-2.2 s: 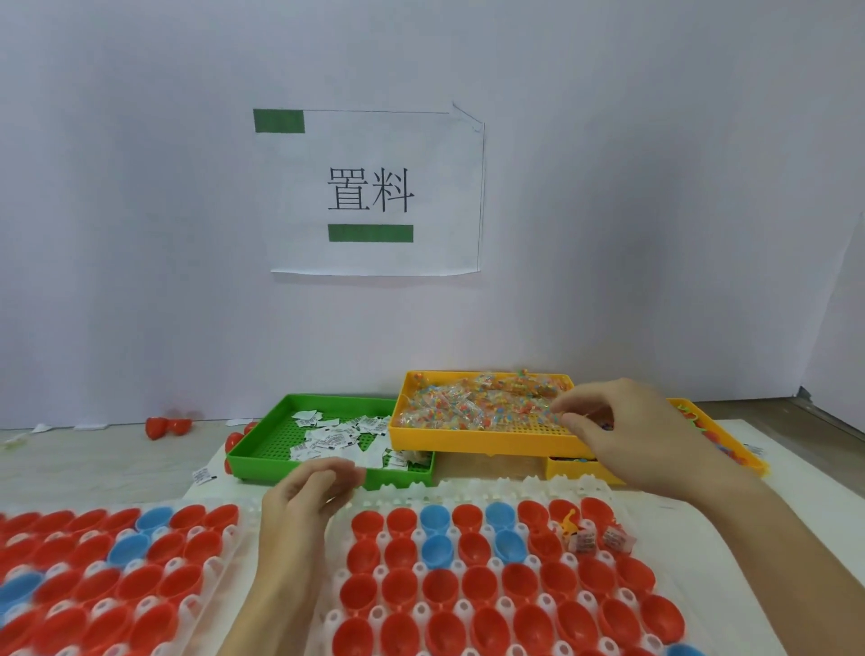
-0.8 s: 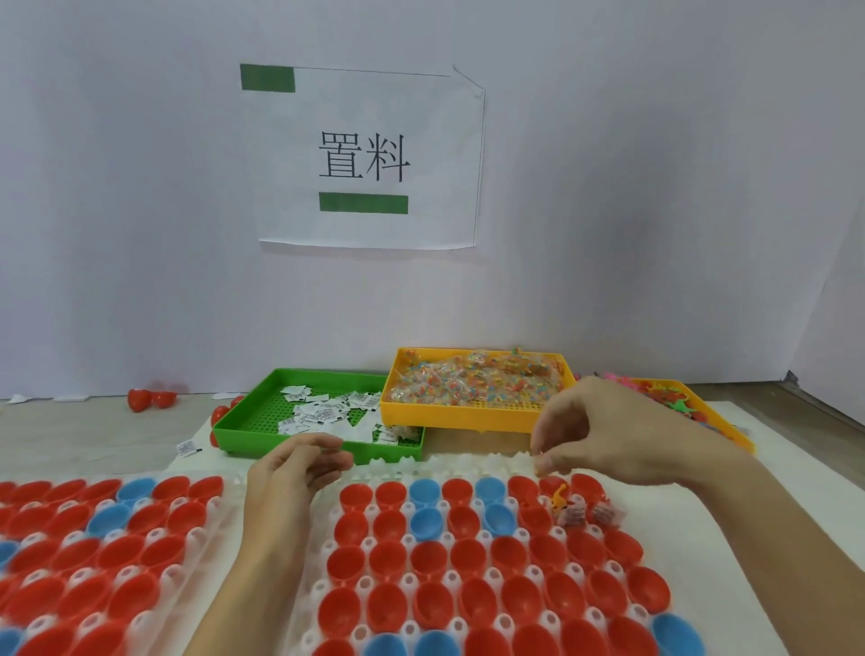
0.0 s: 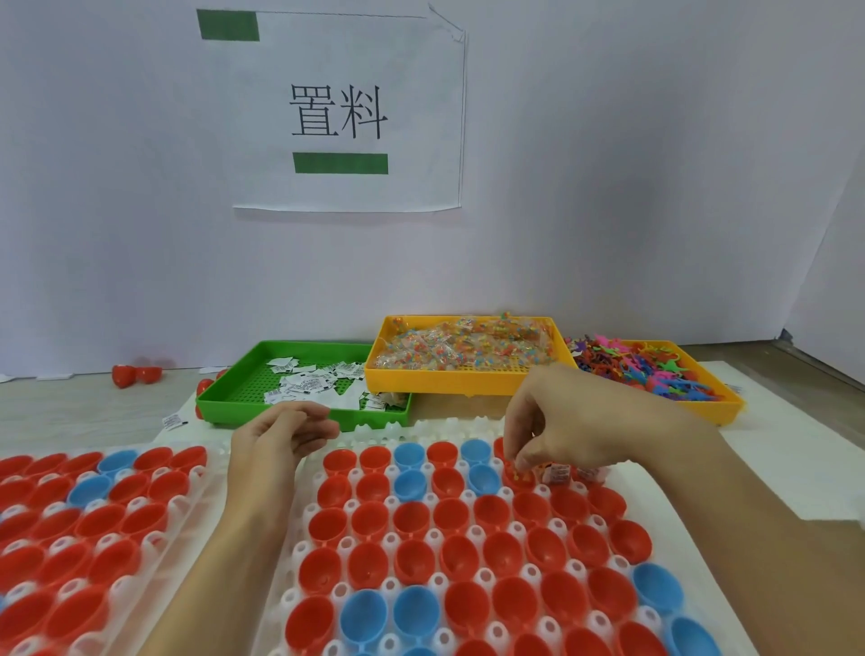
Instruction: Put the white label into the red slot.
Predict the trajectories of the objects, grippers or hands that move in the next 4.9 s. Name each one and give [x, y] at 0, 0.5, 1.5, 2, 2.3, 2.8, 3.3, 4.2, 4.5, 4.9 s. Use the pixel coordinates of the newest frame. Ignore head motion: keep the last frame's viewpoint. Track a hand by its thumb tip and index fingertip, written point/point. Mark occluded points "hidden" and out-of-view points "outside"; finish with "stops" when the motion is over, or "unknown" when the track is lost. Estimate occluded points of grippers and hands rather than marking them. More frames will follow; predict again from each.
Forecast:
white printed label: hidden hidden hidden hidden hidden [471, 356] [482, 368] [523, 472] stops
left hand: [300, 417]/[327, 411] [299, 416]/[327, 412] [346, 390]/[344, 392] [340, 395]/[343, 397] [342, 359]/[342, 365] [458, 358]/[450, 362] [484, 373]/[467, 381] [449, 358]/[445, 367] stops
right hand: [509, 464]/[504, 463] [509, 474]/[503, 466] [513, 399]/[510, 408] [515, 387]/[509, 398] [512, 380]/[506, 392] [474, 370]/[462, 348] [489, 360]/[490, 364] [534, 452]/[514, 462] [542, 452]/[517, 470] [516, 472]/[510, 466]

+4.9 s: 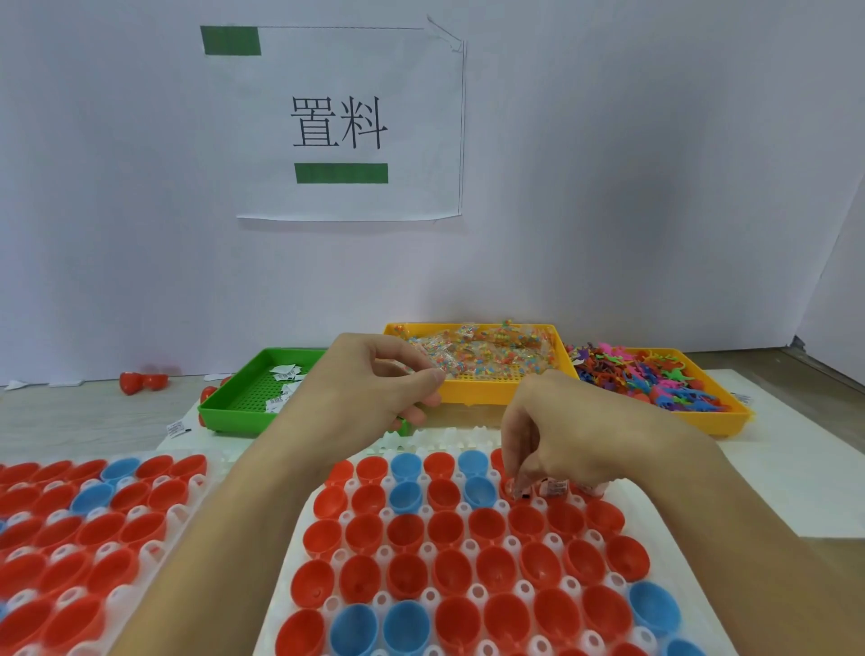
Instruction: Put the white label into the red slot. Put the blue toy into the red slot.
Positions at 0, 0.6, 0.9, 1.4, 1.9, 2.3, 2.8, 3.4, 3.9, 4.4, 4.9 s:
small red plastic toy: hidden hidden hidden hidden [628, 370] [563, 338] [463, 392] [478, 441] [489, 477] [479, 487] [478, 487]
left hand: [445, 367]/[441, 378] [426, 365]/[424, 373] [358, 381]/[366, 379] [284, 408]/[312, 400] [288, 405]/[315, 398] [339, 373]/[362, 370] [463, 396]/[467, 395] [426, 392]/[425, 405] [431, 394]/[430, 399] [428, 387]/[429, 398] [309, 400]/[331, 395]
right hand: [513, 485]/[506, 478] [511, 479]/[502, 476] [560, 380]/[556, 386] [607, 396]/[592, 391] [622, 377]/[620, 356] [574, 343]/[563, 331] [471, 397]/[464, 390] [498, 433]/[484, 438] [486, 450]/[466, 463] [477, 450]/[463, 457] [534, 352]/[507, 359]

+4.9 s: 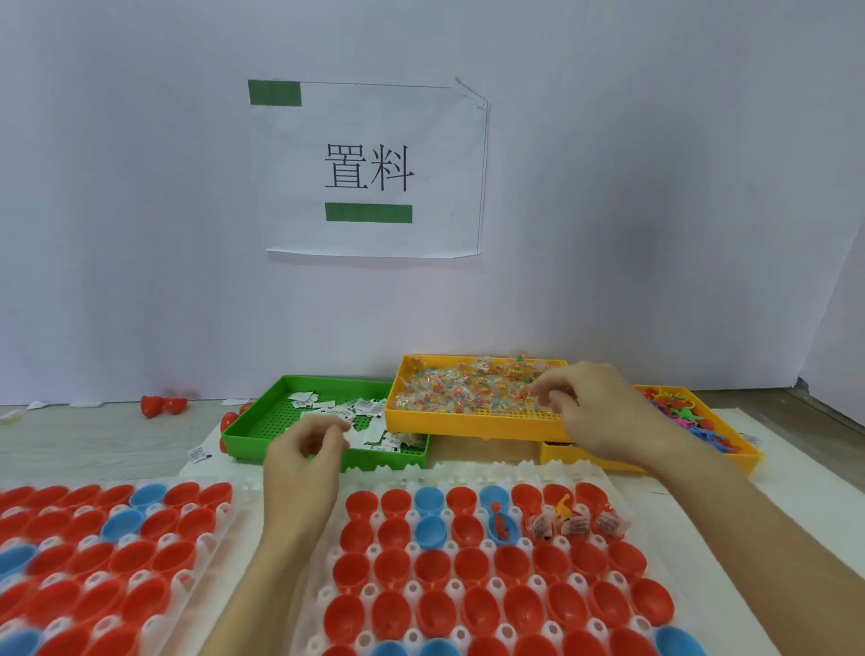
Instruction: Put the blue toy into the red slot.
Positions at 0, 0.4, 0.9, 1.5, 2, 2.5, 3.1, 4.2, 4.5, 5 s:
small clear candy packet: hidden [486, 399] [497, 370] [501, 492] [503, 525] stops
white printed label: hidden hidden hidden hidden hidden hidden hidden [420, 414] [467, 445] [490, 436]
left hand: [334, 430]/[356, 427] [318, 447]/[342, 440] [318, 445]/[341, 438] [317, 446]/[342, 438] [319, 446]/[344, 438] [321, 439]/[344, 433] [396, 441]/[372, 446] [420, 404]/[429, 402] [473, 429]/[475, 418] [479, 401]/[484, 422]
right hand: [552, 389]/[525, 395] [483, 403]/[487, 399] [506, 363]/[505, 378] [494, 469]/[485, 483] [493, 494]/[483, 504] [498, 504]/[490, 510] [499, 473]/[484, 464] [486, 438]/[475, 436] [468, 437]/[465, 413] [491, 425]/[492, 429]

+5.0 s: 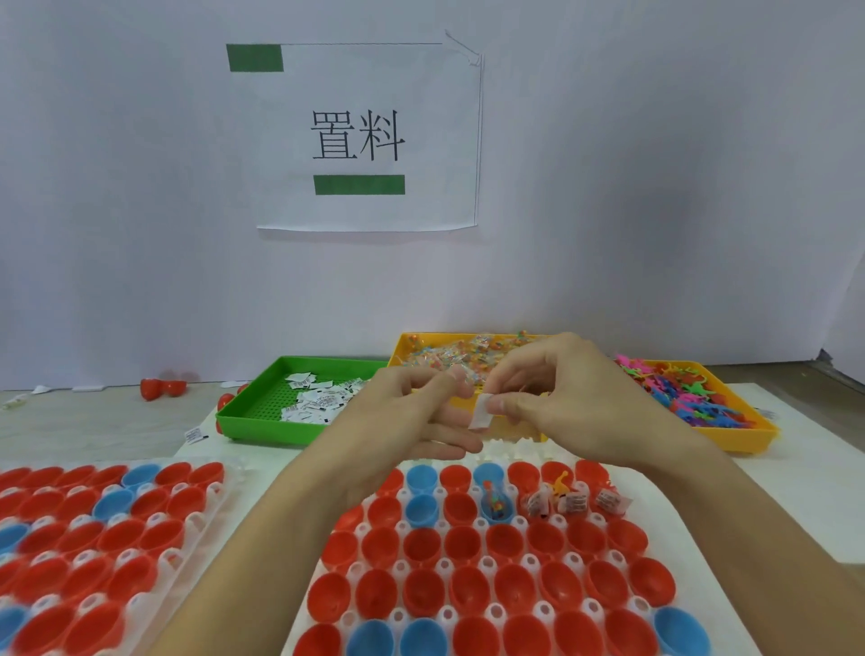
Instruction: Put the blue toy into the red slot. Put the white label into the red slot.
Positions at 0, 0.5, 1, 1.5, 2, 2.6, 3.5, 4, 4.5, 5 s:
white printed label: [481, 411] [481, 395] [487, 414] [496, 493] [499, 501] [494, 507] [503, 505] stops
left hand: [470, 375]/[476, 397] [473, 400]/[479, 378] [484, 423]/[472, 402] [452, 411]/[447, 401] [448, 408]/[444, 399] [441, 404]/[437, 396] [406, 384]/[413, 392] [407, 386]/[414, 393] [410, 380]/[420, 387] [422, 378]/[433, 385]
right hand: [483, 400]/[483, 404] [494, 372]/[480, 380] [485, 406]/[486, 412] [491, 483]/[490, 483] [492, 491]/[488, 490] [489, 499]/[492, 495] [708, 393]/[685, 382] [678, 405]/[679, 406] [689, 369]/[689, 366] [660, 371]/[659, 360]

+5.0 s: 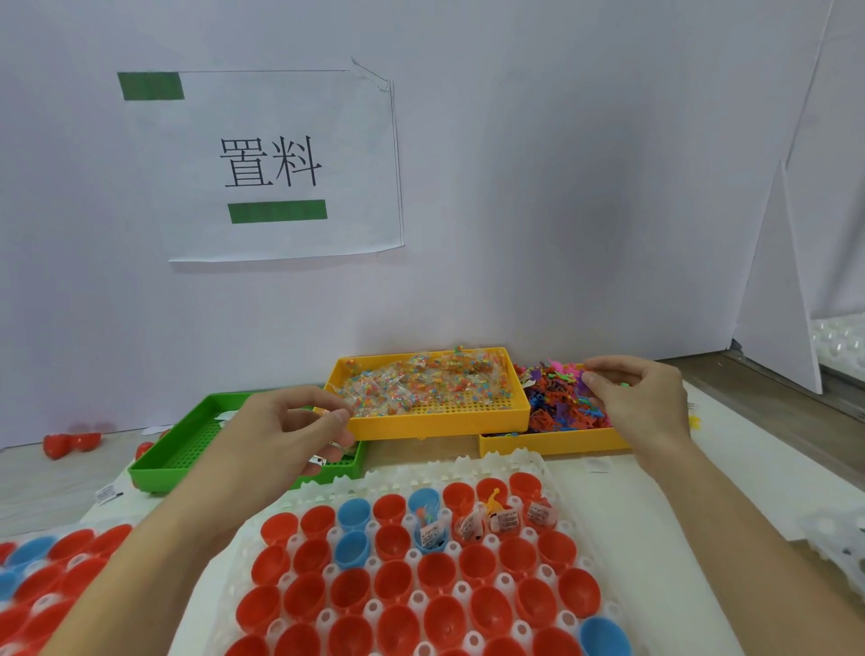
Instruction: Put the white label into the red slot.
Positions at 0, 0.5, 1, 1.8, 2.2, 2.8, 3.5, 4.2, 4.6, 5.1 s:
small purple plastic toy: [584, 383] [440, 379] [399, 447] [396, 510] [393, 522] [393, 525] [395, 539] stops
small clear candy packet: hidden hidden hidden hidden hidden hidden hidden [461, 392] [485, 369] [427, 415]
left hand: [344, 409]/[356, 415] [413, 401]/[417, 393] [400, 445]/[404, 444] [398, 499]/[390, 502] [394, 508]/[389, 512] [393, 504]/[386, 503] [216, 471]/[241, 445] [225, 471]/[242, 448] stops
right hand: [585, 376]/[582, 366] [448, 364]/[438, 362] [405, 433]/[394, 433] [445, 385]/[433, 395] [463, 377]/[450, 385] [524, 364]/[511, 370] [504, 390]/[488, 397] [470, 386]/[478, 407] [477, 363]/[476, 360] [434, 401]/[399, 394]

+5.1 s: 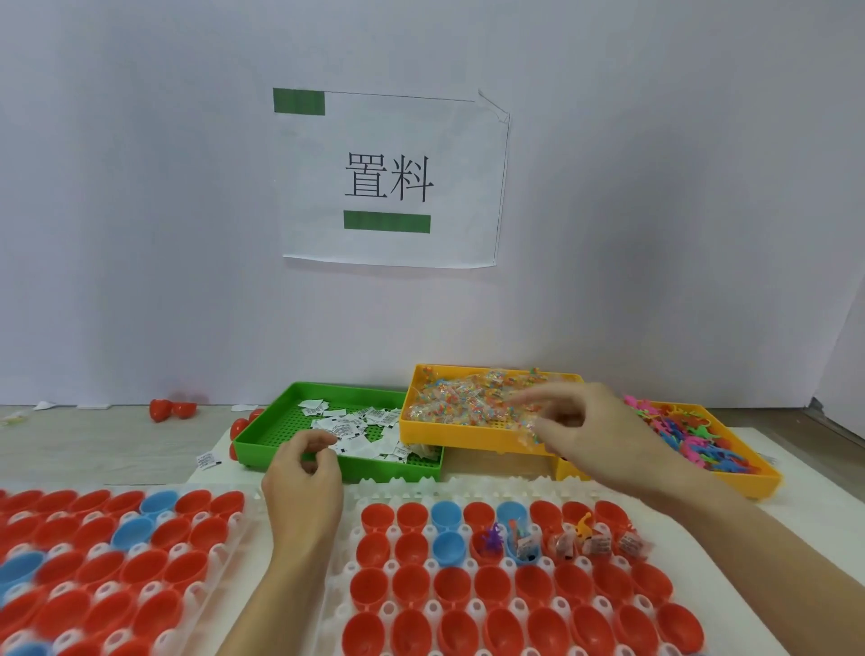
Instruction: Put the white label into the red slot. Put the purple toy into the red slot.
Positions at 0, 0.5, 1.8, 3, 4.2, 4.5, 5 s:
small clear candy packet: [528, 431] [489, 535] [486, 534] [485, 544] stops
left hand: [322, 452]/[339, 437] [322, 452]/[338, 437] [322, 453]/[341, 438] [324, 452]/[341, 438] [323, 453]/[340, 439] [316, 462]/[340, 441] [346, 423]/[354, 426]
right hand: [535, 419]/[504, 408] [488, 515]/[481, 526] [483, 508]/[481, 518] [479, 517]/[472, 525] [476, 516]/[461, 530] [506, 460]/[483, 458] [694, 499]/[671, 486]

